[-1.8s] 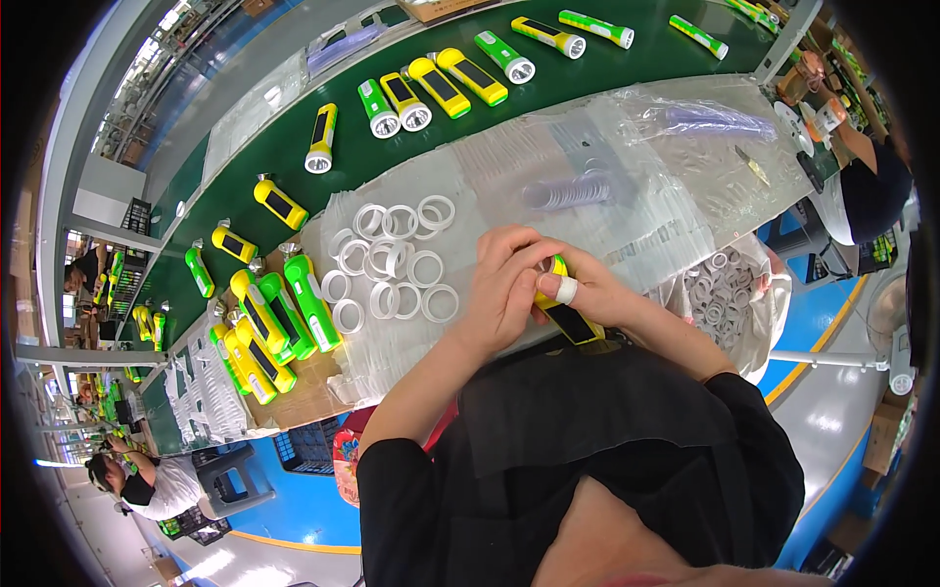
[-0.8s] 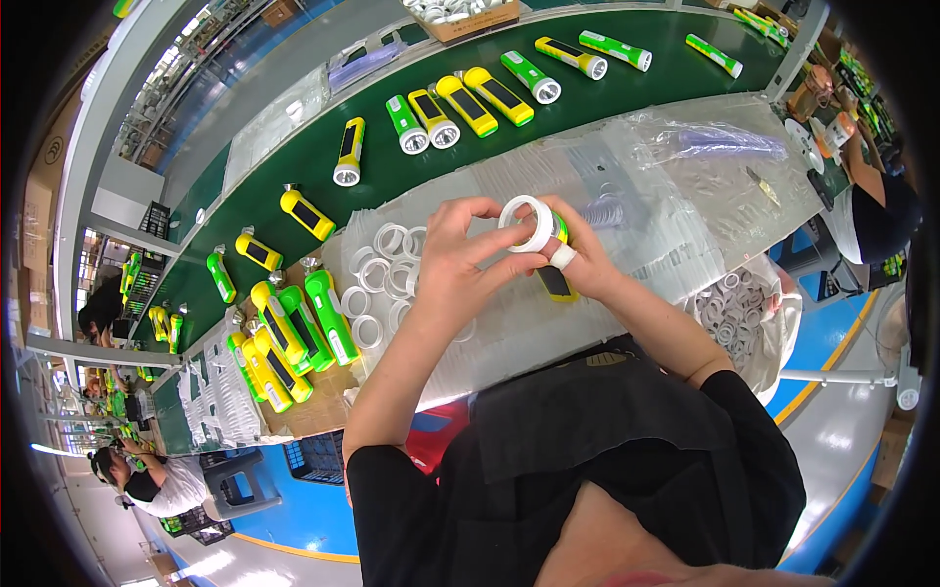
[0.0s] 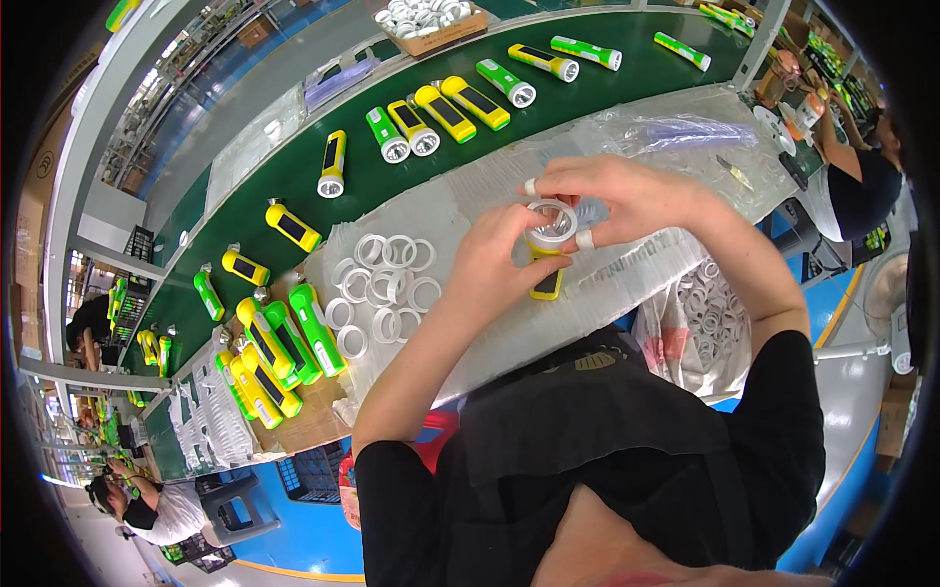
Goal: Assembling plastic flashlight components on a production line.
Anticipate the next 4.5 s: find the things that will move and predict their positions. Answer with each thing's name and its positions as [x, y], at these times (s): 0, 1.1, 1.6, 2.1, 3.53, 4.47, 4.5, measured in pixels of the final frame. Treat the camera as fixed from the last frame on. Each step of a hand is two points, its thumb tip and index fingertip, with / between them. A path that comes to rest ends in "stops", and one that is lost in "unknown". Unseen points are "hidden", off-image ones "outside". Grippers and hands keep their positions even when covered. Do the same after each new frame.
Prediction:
yellow and green flashlight: [548, 264] [551, 265] [516, 256] [386, 172] [394, 140] stops
yellow and green flashlight: [474, 101] [474, 101] [474, 101] [470, 79] [527, 327] [596, 293] [595, 293]
white plastic ring: [549, 222] [555, 213] [496, 225] [330, 173] [395, 163] stops
left hand: [560, 259]/[546, 220] [571, 238]/[554, 206] [536, 240]/[501, 218] [342, 162]/[340, 155] [483, 268]/[505, 248] [526, 235]/[512, 201] [526, 234]/[512, 200]
right hand: [579, 235]/[555, 204] [549, 225]/[564, 184] [504, 294]/[511, 257] [475, 129]/[482, 112] [502, 293]/[492, 265] [573, 254]/[558, 242] [572, 255]/[557, 243]

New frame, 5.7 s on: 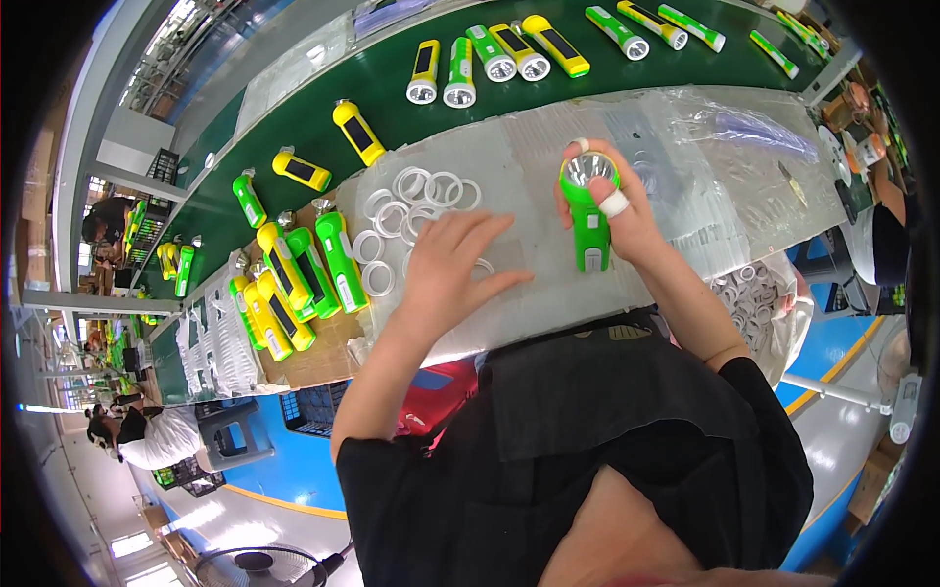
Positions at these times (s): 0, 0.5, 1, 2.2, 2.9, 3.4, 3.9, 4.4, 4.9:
yellow and green flashlight: [589, 214] [583, 211] [585, 219] [605, 227] [589, 210] [525, 153] [406, 65] [422, 67] [422, 67]
yellow and green flashlight: [555, 45] [555, 45] [555, 45] [555, 45] [555, 45] [555, 45] [590, 44] [581, 120] [582, 300]
white plastic ring: hidden [513, 205] [560, 175] [608, 168] [585, 168] [455, 140] [434, 110] [418, 88] [418, 88]
clear plastic lens: [589, 172] [572, 181] hidden hidden hidden hidden hidden hidden hidden
left hand: [514, 270]/[500, 206] [513, 243]/[515, 199] [564, 215]/[562, 175] [616, 206]/[606, 169] [596, 203]/[584, 164] [470, 137]/[479, 117] [431, 87]/[418, 74] [522, 95]/[545, 108] [567, 266]/[585, 237]
right hand: [581, 183]/[562, 159] [565, 188]/[555, 162] [556, 199]/[547, 156] [611, 184]/[638, 149] [581, 226]/[590, 166] [544, 190]/[534, 183] [571, 40]/[586, 26] [556, 143]/[579, 85] [551, 260]/[536, 245]

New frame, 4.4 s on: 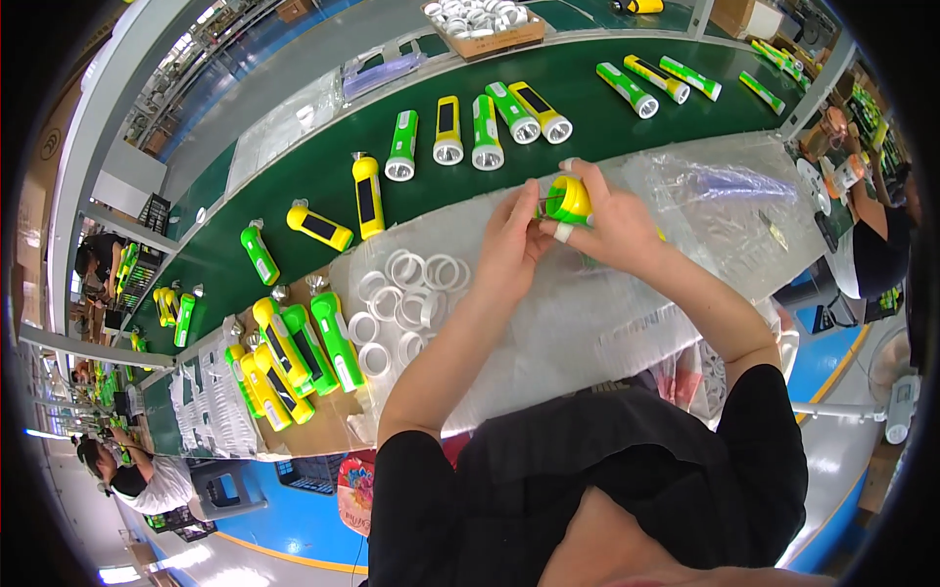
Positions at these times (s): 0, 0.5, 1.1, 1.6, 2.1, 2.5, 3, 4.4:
yellow and green flashlight: [576, 203] [582, 387] [618, 362] [611, 366] [595, 383] [589, 390] [568, 317] [584, 322]
clear plastic lens: hidden hidden [562, 261] [593, 313] [572, 340] [567, 314] [560, 280] hidden
left hand: [519, 178]/[539, 187] [566, 356]/[581, 323] [570, 274]/[562, 239] [582, 320]/[600, 293] [575, 344]/[590, 320] [571, 356]/[585, 323] [471, 312]/[493, 273] [590, 305]/[588, 266]
right hand: [552, 225]/[573, 164] [549, 344]/[534, 327] [610, 315]/[594, 292] [595, 330]/[579, 309] [582, 353]/[560, 322] [572, 353]/[549, 328] [556, 291]/[544, 261] [612, 295]/[599, 261]

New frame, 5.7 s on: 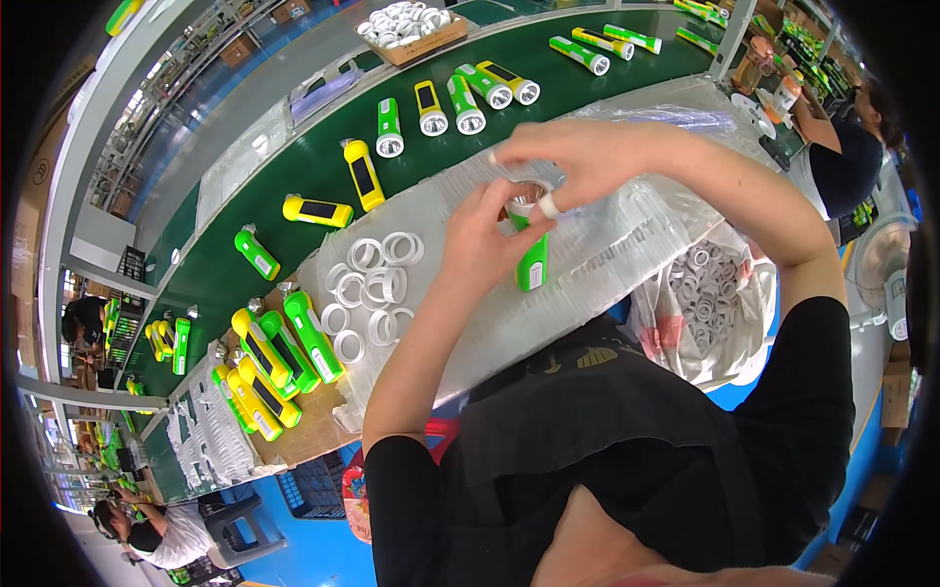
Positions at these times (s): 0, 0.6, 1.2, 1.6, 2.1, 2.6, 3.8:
yellow and green flashlight: [532, 249] [529, 237] [489, 151] [555, 51] [563, 57] stops
yellow and green flashlight: [363, 175] [363, 175] [363, 175] [358, 141] [411, 107] [525, 254] [648, 210]
white plastic ring: [529, 200] [532, 190] [514, 127] [581, 62] stops
left hand: [545, 224]/[527, 192] [543, 224]/[528, 183] [492, 186]/[483, 152] [405, 181]/[378, 150] [493, 198]/[465, 148] [453, 206]/[485, 190] [545, 245]/[542, 199]
right hand: [520, 208]/[536, 171] [530, 211]/[531, 179] [514, 121]/[511, 120] [569, 59]/[583, 53] [483, 129]/[474, 143] [523, 272]/[495, 258] [608, 236]/[582, 228]

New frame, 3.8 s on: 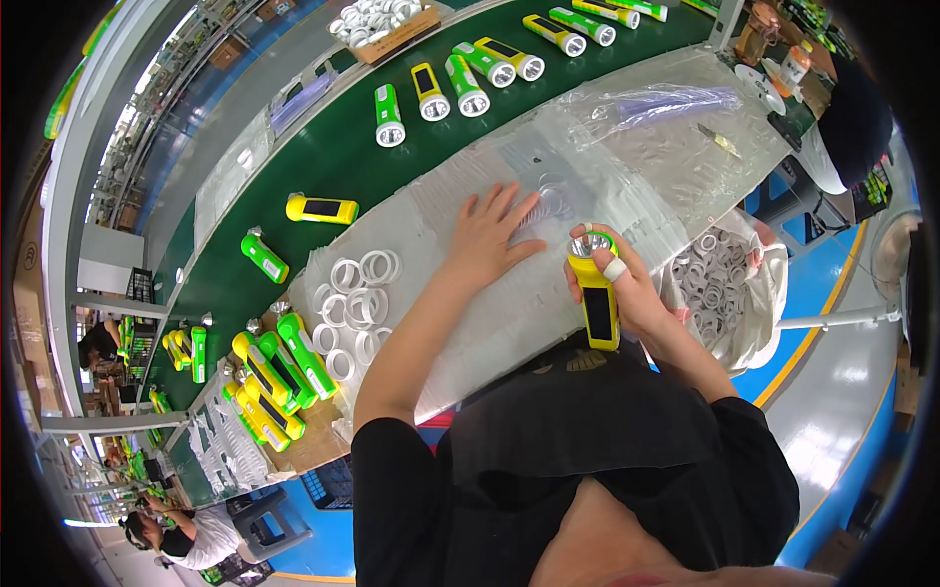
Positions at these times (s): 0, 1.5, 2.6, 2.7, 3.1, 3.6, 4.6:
yellow and green flashlight: [596, 293] [462, 324] [443, 296] [444, 303] [451, 311] [468, 298] [451, 345]
white plastic ring: hidden hidden [411, 268] [433, 260] [469, 250] [475, 243] [495, 301]
clear plastic lens: [526, 225] [464, 287] hidden hidden hidden hidden hidden
left hand: [538, 243]/[532, 194] [450, 293]/[442, 255] [447, 294]/[428, 255] [457, 290]/[436, 252] [504, 271]/[473, 239] [507, 265]/[477, 234] [489, 354]/[508, 267]
right hand: [597, 245]/[572, 232] [464, 292]/[443, 267] [445, 270]/[425, 217] [465, 268]/[440, 218] [511, 254]/[466, 222] [502, 258]/[499, 217] [499, 305]/[470, 238]

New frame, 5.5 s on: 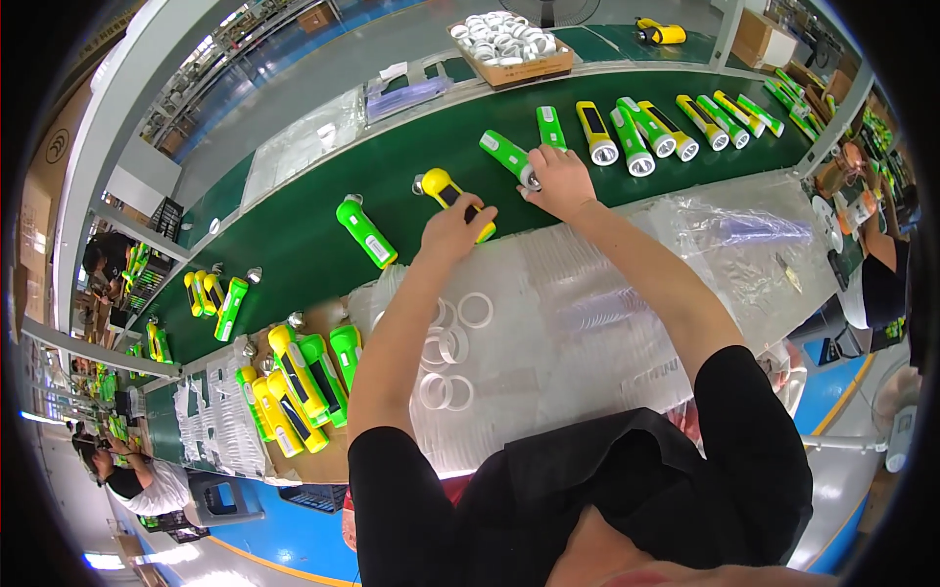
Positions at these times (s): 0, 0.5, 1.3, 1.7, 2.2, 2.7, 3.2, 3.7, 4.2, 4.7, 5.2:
yellow and green flashlight: [508, 157] [578, 205] stops
yellow and green flashlight: [458, 204] [582, 338] [605, 443] [623, 444] [647, 423] [625, 439] [599, 438] [593, 422] [577, 414] [579, 369] [586, 370]
white plastic ring: [532, 178] [604, 229] stops
clear plastic lens: hidden hidden hidden hidden [566, 312] [603, 381] [590, 379] [575, 377] [559, 381] [564, 323] hidden
left hand: [494, 210]/[476, 208] [588, 386]/[593, 352] [550, 353]/[572, 350] [608, 395]/[622, 364] [573, 328]/[562, 291] [594, 391]/[611, 359] [570, 384]/[588, 364] [563, 378]/[570, 317] [577, 380]/[582, 330] [483, 314]/[468, 300] [562, 353]/[555, 324]
right hand: [527, 187]/[534, 158] [564, 276]/[551, 268] [572, 425]/[557, 394] [593, 381]/[576, 355] [632, 360]/[611, 344] [595, 387]/[577, 365] [575, 376]/[552, 367] [565, 395]/[550, 357] [554, 407]/[543, 361] [549, 336]/[548, 303] [553, 331]/[547, 291]

